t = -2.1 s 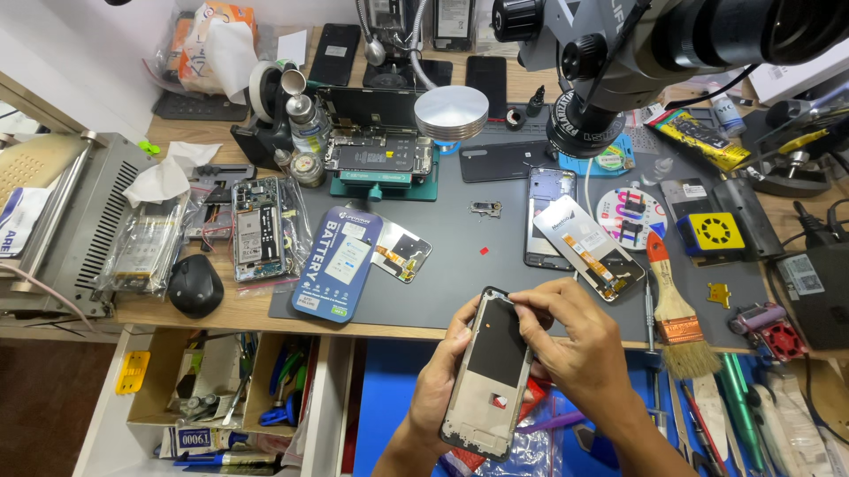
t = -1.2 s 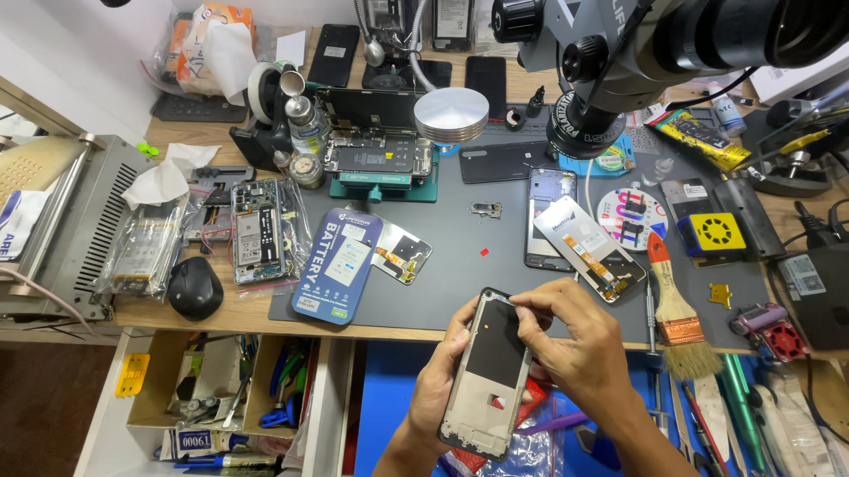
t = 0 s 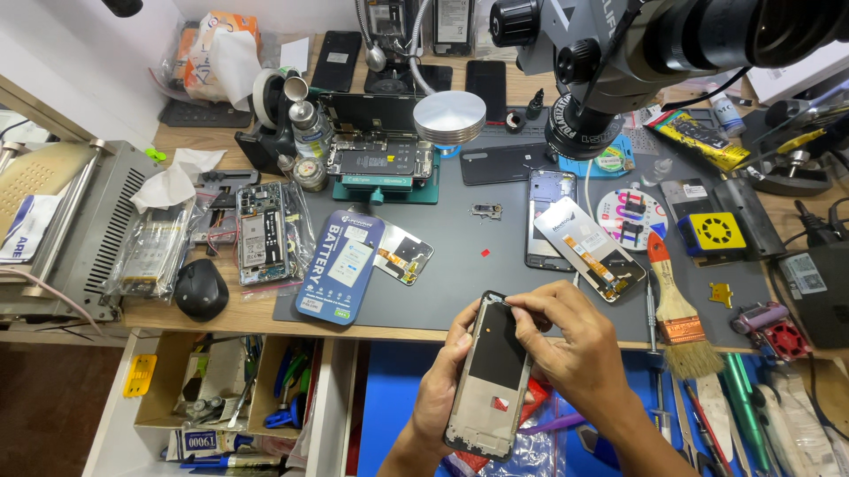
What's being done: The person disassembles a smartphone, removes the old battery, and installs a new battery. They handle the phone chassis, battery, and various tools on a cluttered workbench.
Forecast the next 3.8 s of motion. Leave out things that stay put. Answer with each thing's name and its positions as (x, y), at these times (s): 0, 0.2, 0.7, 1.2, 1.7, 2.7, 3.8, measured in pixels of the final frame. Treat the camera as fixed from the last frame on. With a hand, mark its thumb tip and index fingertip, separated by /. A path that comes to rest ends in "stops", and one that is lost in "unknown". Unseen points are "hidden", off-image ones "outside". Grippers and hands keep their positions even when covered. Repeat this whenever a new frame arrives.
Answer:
smartphone chassis: (491, 375) (491, 375) (496, 362) (496, 362) (418, 366) (410, 368) (421, 333)
replacement phone screen with orange flex cable: (589, 249) (589, 249) (589, 249) (589, 249) (589, 249) (582, 246) (497, 309)
left hand: (471, 335)/(492, 302) (468, 335)/(489, 301) (479, 328)/(487, 298) (472, 332)/(482, 298) (383, 342)/(394, 302) (376, 345)/(388, 303) (389, 330)/(417, 291)
right hand: (518, 314)/(510, 302) (531, 312)/(520, 302) outside outside (723, 301)/(730, 283) (597, 250)/(622, 244) (513, 366)/(503, 321)

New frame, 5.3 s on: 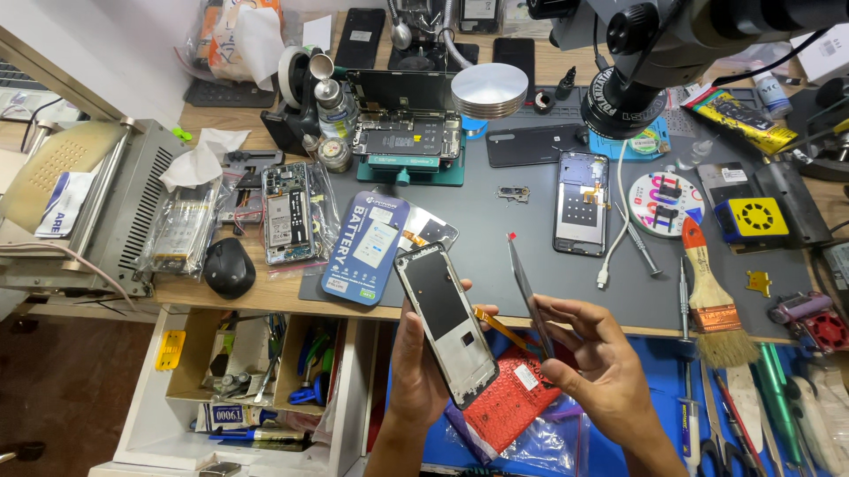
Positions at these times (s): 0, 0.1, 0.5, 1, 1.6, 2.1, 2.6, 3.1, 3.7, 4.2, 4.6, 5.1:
smartphone chassis: (446, 323) (444, 322) (440, 310) (442, 314) (462, 321) (462, 323) (462, 338) (446, 321) (469, 365) (468, 388) (475, 393) (486, 394)
replacement phone screen with orange flex cable: (531, 299) (529, 303) (520, 323) (515, 325) (483, 318) (476, 321) (466, 332) (449, 318) (471, 362) (470, 386) (478, 396) (490, 395)
left hand: (412, 313)/(443, 276) (410, 313)/(443, 275) (421, 320)/(428, 267) (422, 329)/(426, 266) (472, 346)/(468, 287) (475, 349)/(463, 277) (441, 332)/(464, 278) (408, 300)/(456, 272) (443, 366)/(472, 291) (444, 399)/(489, 323) (461, 430)/(506, 346) (467, 429)/(500, 330)
right hand: (545, 365)/(553, 309) (543, 372)/(551, 311) (536, 391)/(552, 318) (528, 385)/(543, 315) (507, 380)/(501, 325) (494, 378)/(490, 326) (523, 374)/(489, 329) (484, 397)/(486, 344) (480, 396)/(473, 335) (474, 423)/(470, 365) (478, 431)/(486, 361) (484, 453)/(493, 356)

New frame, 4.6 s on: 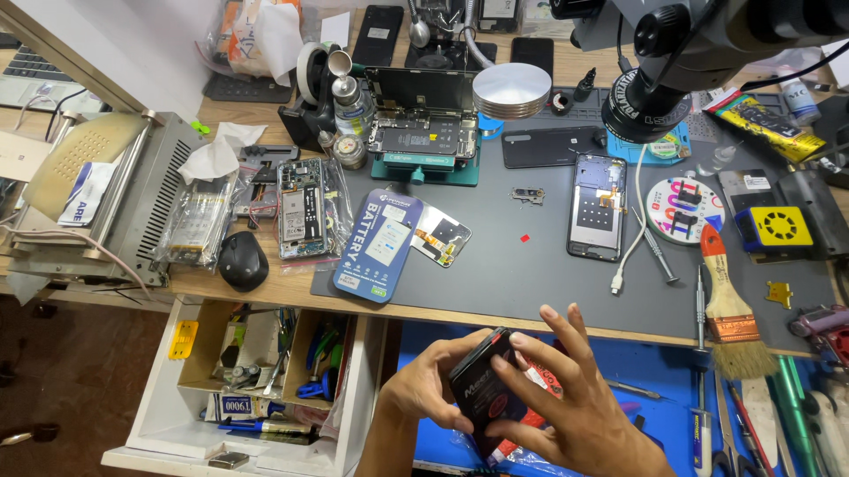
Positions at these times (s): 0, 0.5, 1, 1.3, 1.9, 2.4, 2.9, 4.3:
smartphone chassis: (486, 395) (497, 396) (497, 387) (497, 389) (502, 376) (509, 308) (519, 331) (492, 317)
replacement phone screen with orange flex cable: (488, 397) (501, 397) (500, 386) (499, 387) (504, 373) (505, 310) hidden hidden
left hand: (470, 431)/(518, 349) (477, 430)/(511, 332) (483, 401)/(510, 320) (474, 399)/(514, 325) (483, 370)/(506, 303) (464, 315)/(476, 267) (496, 333)/(511, 292) (493, 345)/(495, 301)
right hand: (486, 433)/(498, 363) (493, 455)/(505, 358) (500, 439)/(498, 343) (492, 430)/(495, 343) (500, 387)/(498, 317) (541, 342)/(529, 309) (551, 323)/(527, 307) (504, 330)/(502, 305)

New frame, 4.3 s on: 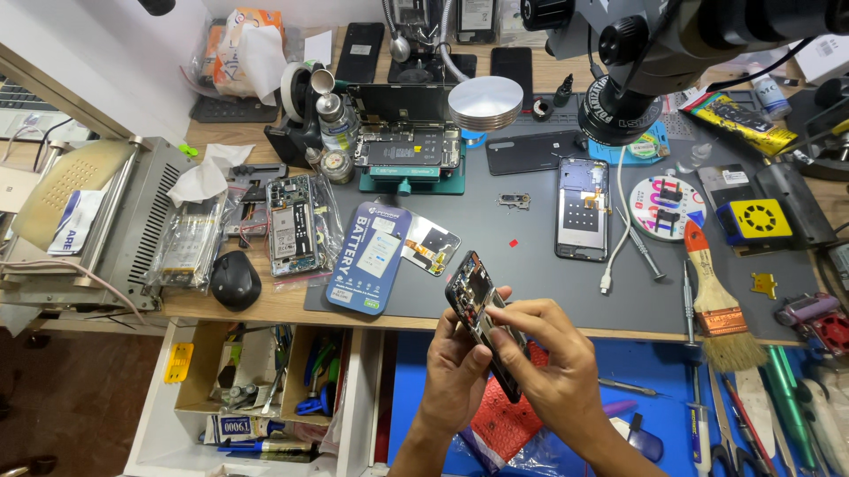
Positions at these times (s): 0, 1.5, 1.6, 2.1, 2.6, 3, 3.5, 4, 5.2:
smartphone chassis: (483, 323) (492, 343) (491, 343) (497, 350) (488, 345) (492, 341) (489, 342) (492, 347) (483, 339)
left hand: (485, 350)/(485, 307) (472, 337)/(496, 289) (471, 336)/(493, 289) (466, 334)/(479, 287) (477, 343)/(489, 304) (481, 348)/(485, 308) (480, 344)/(481, 317) (482, 347)/(486, 329) (488, 332)/(483, 320)
right hand: (495, 335)/(492, 311) (500, 340)/(488, 318) (500, 341)/(488, 318) (509, 338)/(496, 322) (508, 333)/(528, 258) (489, 334)/(504, 264) (484, 346)/(505, 278) (484, 347)/(504, 290) (496, 331)/(492, 299)

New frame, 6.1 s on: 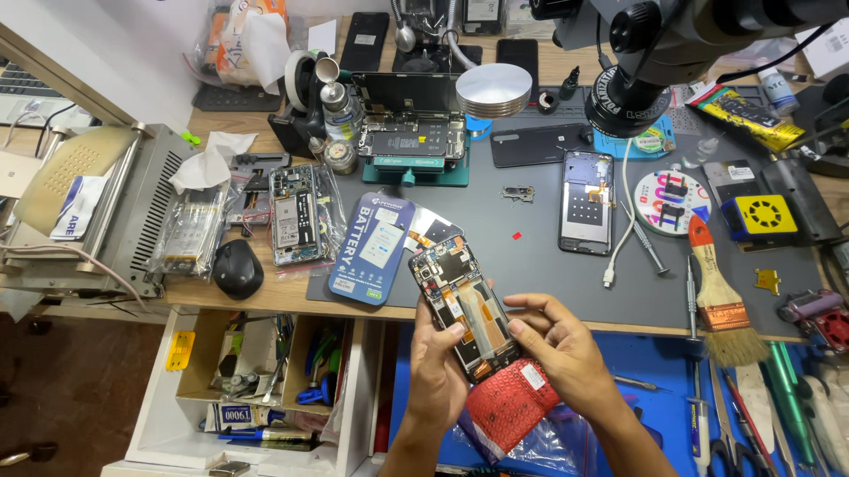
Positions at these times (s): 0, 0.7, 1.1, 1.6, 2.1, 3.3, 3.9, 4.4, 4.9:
smartphone chassis: (464, 309) (499, 344) (502, 340) (496, 335) (444, 316) (433, 318) (446, 323) (450, 324) (455, 323)
red bubble-wrap pouch: (511, 401) (511, 401) (511, 401) (511, 401) (511, 401) (555, 400) (586, 378) (589, 366) (587, 361)
left hand: (462, 326)/(447, 271) (506, 368)/(503, 290) (504, 340)/(514, 306) (493, 325)/(510, 324) (436, 311)/(455, 294) (423, 312)/(444, 288) (436, 315)/(455, 295) (441, 314)/(458, 295) (445, 314)/(464, 298)
right hand: (513, 325)/(504, 303) (491, 320)/(483, 266) (496, 318)/(500, 262) (491, 319)/(500, 263) (572, 342)/(562, 332) (575, 361)/(565, 334) (599, 333)/(601, 306) (598, 326)/(602, 299) (599, 322)/(600, 296)

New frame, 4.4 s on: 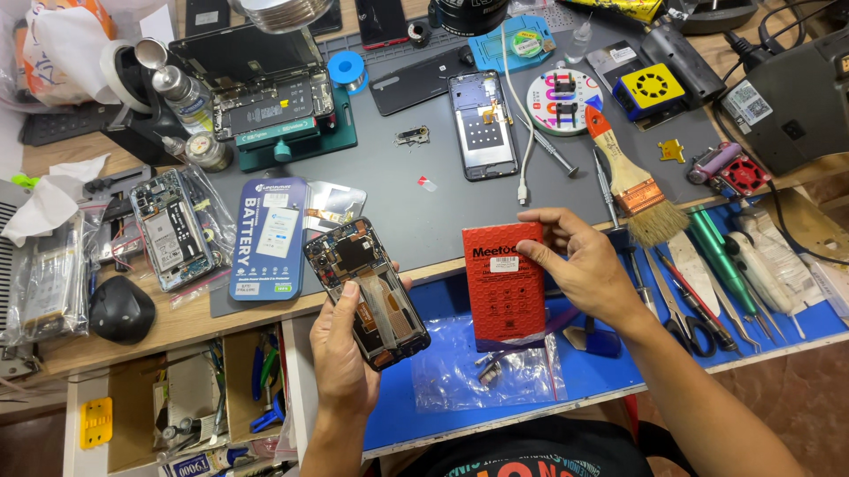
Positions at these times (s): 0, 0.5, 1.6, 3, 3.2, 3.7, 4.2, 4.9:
smartphone chassis: (366, 293) (373, 291) (382, 291) (388, 290) (388, 289) (390, 290) (384, 290) (401, 294)
red bubble-wrap pouch: (505, 286) (505, 283) (503, 281) (500, 282) (499, 281) (533, 264) (523, 257) (523, 257)
left hand: (350, 285)/(368, 260) (357, 284)/(377, 262) (366, 282)/(388, 263) (373, 284)/(394, 261) (372, 282)/(398, 262) (370, 283)/(400, 262) (367, 287)/(392, 269) (371, 287)/(410, 272)
right hand: (520, 247)/(519, 219) (521, 243)/(517, 217) (517, 243)/(515, 218) (515, 244)/(514, 217) (513, 248)/(514, 221) (557, 232)/(556, 208) (421, 296)/(406, 266) (411, 283)/(411, 274)

